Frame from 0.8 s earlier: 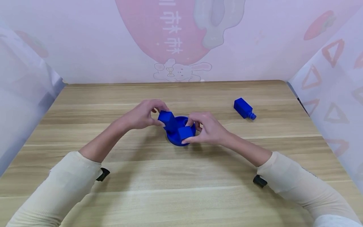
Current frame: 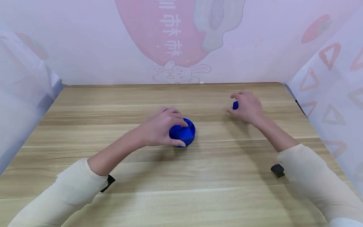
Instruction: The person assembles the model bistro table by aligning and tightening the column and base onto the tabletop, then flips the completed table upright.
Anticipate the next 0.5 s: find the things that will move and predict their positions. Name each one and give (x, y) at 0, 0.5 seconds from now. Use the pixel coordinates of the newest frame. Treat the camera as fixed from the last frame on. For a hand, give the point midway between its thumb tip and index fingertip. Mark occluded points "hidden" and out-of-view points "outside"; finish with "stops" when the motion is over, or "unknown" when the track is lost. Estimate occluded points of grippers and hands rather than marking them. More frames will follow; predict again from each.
left hand: (179, 135) (165, 132)

